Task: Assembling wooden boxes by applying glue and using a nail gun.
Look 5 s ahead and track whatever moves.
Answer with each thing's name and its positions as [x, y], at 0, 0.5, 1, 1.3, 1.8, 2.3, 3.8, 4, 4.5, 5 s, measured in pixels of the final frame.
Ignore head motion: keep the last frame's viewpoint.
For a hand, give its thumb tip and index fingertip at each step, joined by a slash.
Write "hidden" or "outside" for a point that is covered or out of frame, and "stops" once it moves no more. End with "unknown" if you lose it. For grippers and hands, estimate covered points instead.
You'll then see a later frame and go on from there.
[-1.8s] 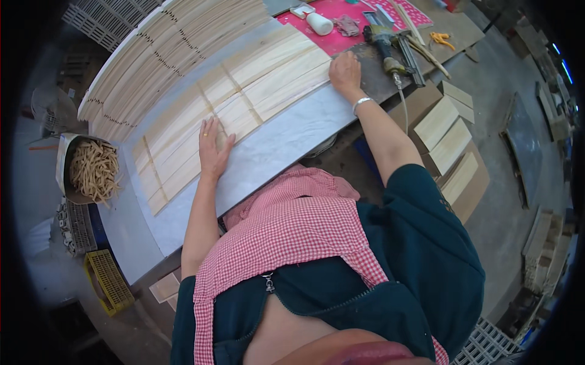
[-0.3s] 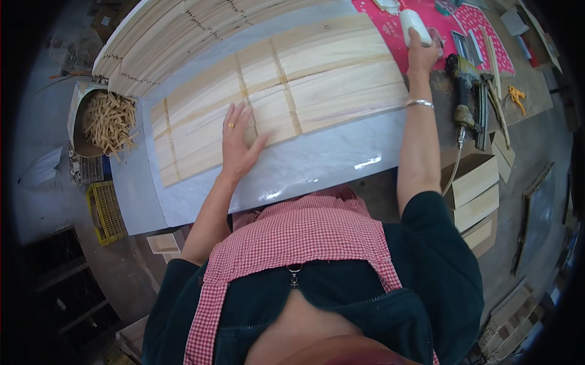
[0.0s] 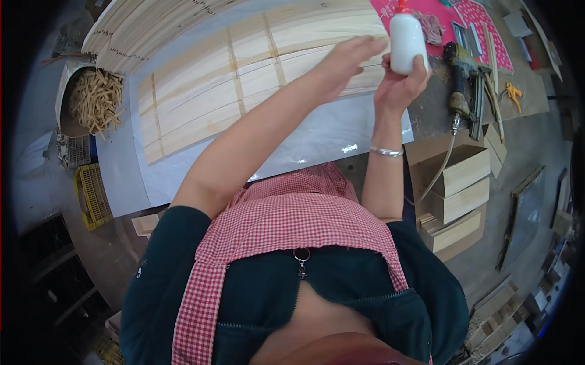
white glue bottle with red nozzle: [407, 41] [385, 44] [321, 65] [333, 71] [267, 62] [276, 61] [295, 69] [308, 72] [297, 91] [302, 52]
crumpled pink rag: [431, 28] [431, 28] [426, 25] [351, 28] [346, 54] [335, 54] [349, 24] [331, 16] outside [440, 19]
left hand: [381, 45]/[381, 49] [390, 42]/[380, 43] [335, 64]/[325, 62] [346, 82]/[332, 63] [271, 58]/[270, 51] [290, 71]/[282, 56] [312, 99]/[297, 42] [324, 103]/[308, 45] [306, 121]/[298, 70] [310, 59]/[310, 40]
right hand: [419, 57]/[417, 49] [409, 54]/[409, 47] [417, 26]/[420, 19] [350, 23]/[349, 14] [356, 56]/[357, 48] [332, 57]/[331, 49] [334, 31]/[336, 9] [330, 23]/[330, 1] [420, 4]/[432, 0] [368, 40]/[370, 29]

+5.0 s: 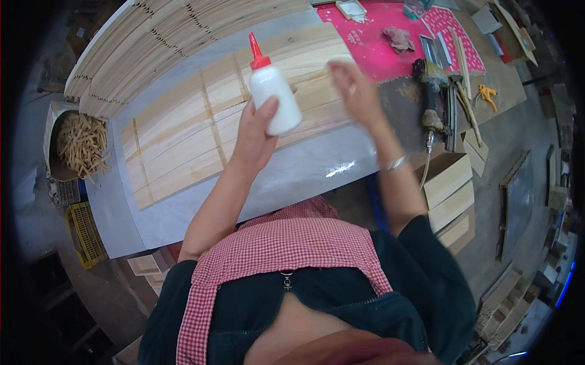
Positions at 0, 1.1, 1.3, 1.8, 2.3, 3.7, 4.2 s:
white glue bottle with red nozzle: [273, 97] [393, 47] [380, 36] [372, 31] [385, 43] [418, 110] [416, 102]
left hand: [281, 103]/[281, 81] [294, 144]/[285, 103] [294, 144]/[285, 104] [295, 144]/[286, 104] [294, 143]/[285, 103] [294, 137]/[286, 98] [294, 137]/[285, 99]
right hand: [337, 73]/[339, 60] [405, 42]/[408, 50] [391, 30]/[396, 41] [381, 24]/[390, 34] [390, 33]/[401, 44] [428, 102]/[433, 109] [431, 99]/[430, 103]

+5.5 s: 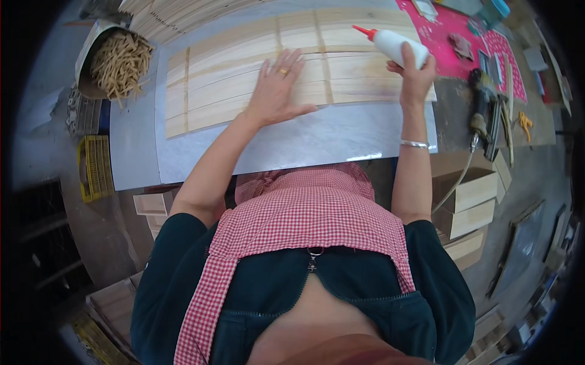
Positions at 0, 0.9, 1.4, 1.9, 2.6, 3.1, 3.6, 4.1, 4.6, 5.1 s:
white glue bottle with red nozzle: [397, 47] [354, 39] [373, 105] [332, 32] [313, 47] [326, 112] [261, 53] [205, 41] [203, 67] [198, 113]
left hand: [314, 106]/[303, 60] [280, 112]/[267, 71] [282, 109]/[267, 69] [274, 114]/[258, 71] [264, 115]/[249, 76] [265, 103]/[255, 73] [202, 76]/[193, 59] [186, 74]/[183, 63] [184, 78]/[182, 68] [190, 93]/[192, 83]
right hand: [408, 46]/[413, 49] [355, 35]/[373, 38] [376, 100]/[392, 96] [335, 25]/[349, 30] [309, 44]/[333, 41] [326, 109]/[348, 98] [264, 45]/[281, 41] [203, 36]/[224, 28] [201, 66]/[222, 52] [199, 113]/[214, 93]

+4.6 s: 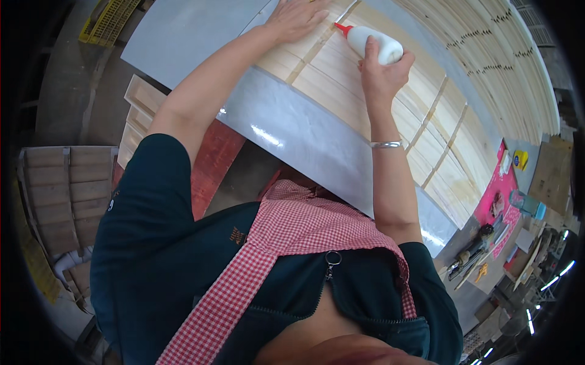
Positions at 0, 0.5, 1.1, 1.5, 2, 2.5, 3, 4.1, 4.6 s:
white glue bottle with red nozzle: [372, 45] [340, 90] [438, 142] [499, 179] [501, 188] stops
grooved foldable wooden strip: [367, 130] [367, 130] [367, 130] [367, 130] [367, 130] [372, 117] [364, 114] [446, 127] [431, 113]
left hand: [324, 17]/[328, 4] [310, 34]/[315, 25] [293, 26]/[304, 12] [298, 51]/[309, 23] [311, 82]/[331, 66] [302, 67]/[320, 52] [305, 80]/[329, 73] [318, 99]/[325, 90] [355, 115]/[379, 90]
right hand: [371, 40]/[392, 50] [334, 88]/[365, 85] [434, 152]/[449, 151] [493, 180]/[498, 191] [444, 195]/[470, 184] [433, 193]/[445, 184] [426, 209]/[439, 200] [462, 211]/[466, 207] [429, 203]/[432, 196]

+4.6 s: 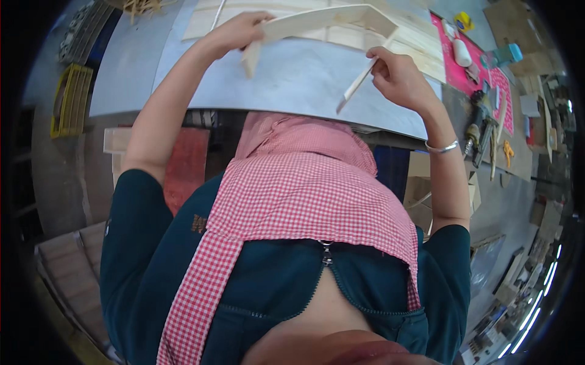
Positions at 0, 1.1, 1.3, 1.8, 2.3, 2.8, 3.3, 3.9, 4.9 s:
grooved foldable wooden strip: [334, 16] [357, 79] [358, 78] [362, 80] [362, 83] [347, 81] [377, 85] [394, 57] [398, 49]
pneumatic nail gun: [479, 117] [479, 117] [479, 117] [479, 117] [479, 117] [479, 117] [484, 112] [490, 120] [405, 110]
left hand: [258, 44]/[273, 22] [295, 49]/[294, 45] [296, 73]/[298, 49] [296, 93]/[295, 48] [296, 90]/[294, 45] [286, 84]/[292, 42] [313, 88]/[312, 54] [342, 73]/[328, 39] [348, 66]/[332, 36]
right hand: [371, 71]/[370, 65] [327, 93]/[340, 93] [327, 92]/[340, 92] [288, 89]/[297, 81] [285, 83]/[292, 78] [293, 85]/[285, 80] [475, 112]/[484, 122] [489, 120]/[491, 126] [373, 137]/[378, 121]

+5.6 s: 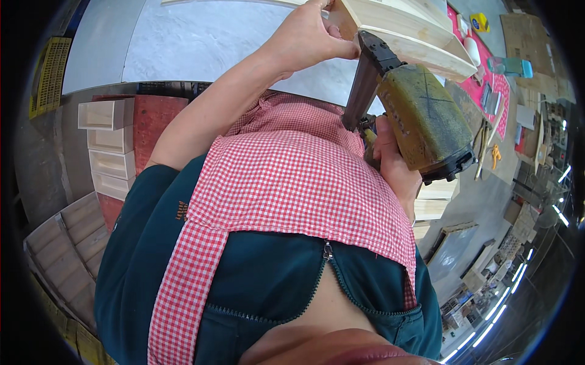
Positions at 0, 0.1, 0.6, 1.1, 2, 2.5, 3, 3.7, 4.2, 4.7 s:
grooved foldable wooden strip: [407, 36] [407, 36] [406, 35] [407, 27] [407, 28] [405, 30] [404, 29] [374, 27] [324, 50] [283, 44]
pneumatic nail gun: [411, 109] [412, 109] [411, 109] [405, 109] [402, 108] [403, 107] [403, 107] [438, 122] [460, 121] [449, 119]
left hand: [355, 49]/[344, 13] [355, 48]/[345, 13] [352, 50]/[344, 14] [357, 37]/[348, 17] [365, 34]/[355, 21] [366, 38]/[356, 27] [364, 36]/[353, 25] [314, 36]/[309, 11] [252, 60]/[253, 13] [210, 48]/[219, 39]
right hand: [369, 129]/[377, 106] [367, 130]/[376, 107] [366, 129]/[379, 106] [364, 133]/[384, 112] [359, 134]/[379, 112] [359, 137]/[379, 114] [362, 132]/[382, 112] [416, 134]/[436, 125] [456, 134]/[461, 130] [394, 87]/[395, 87]

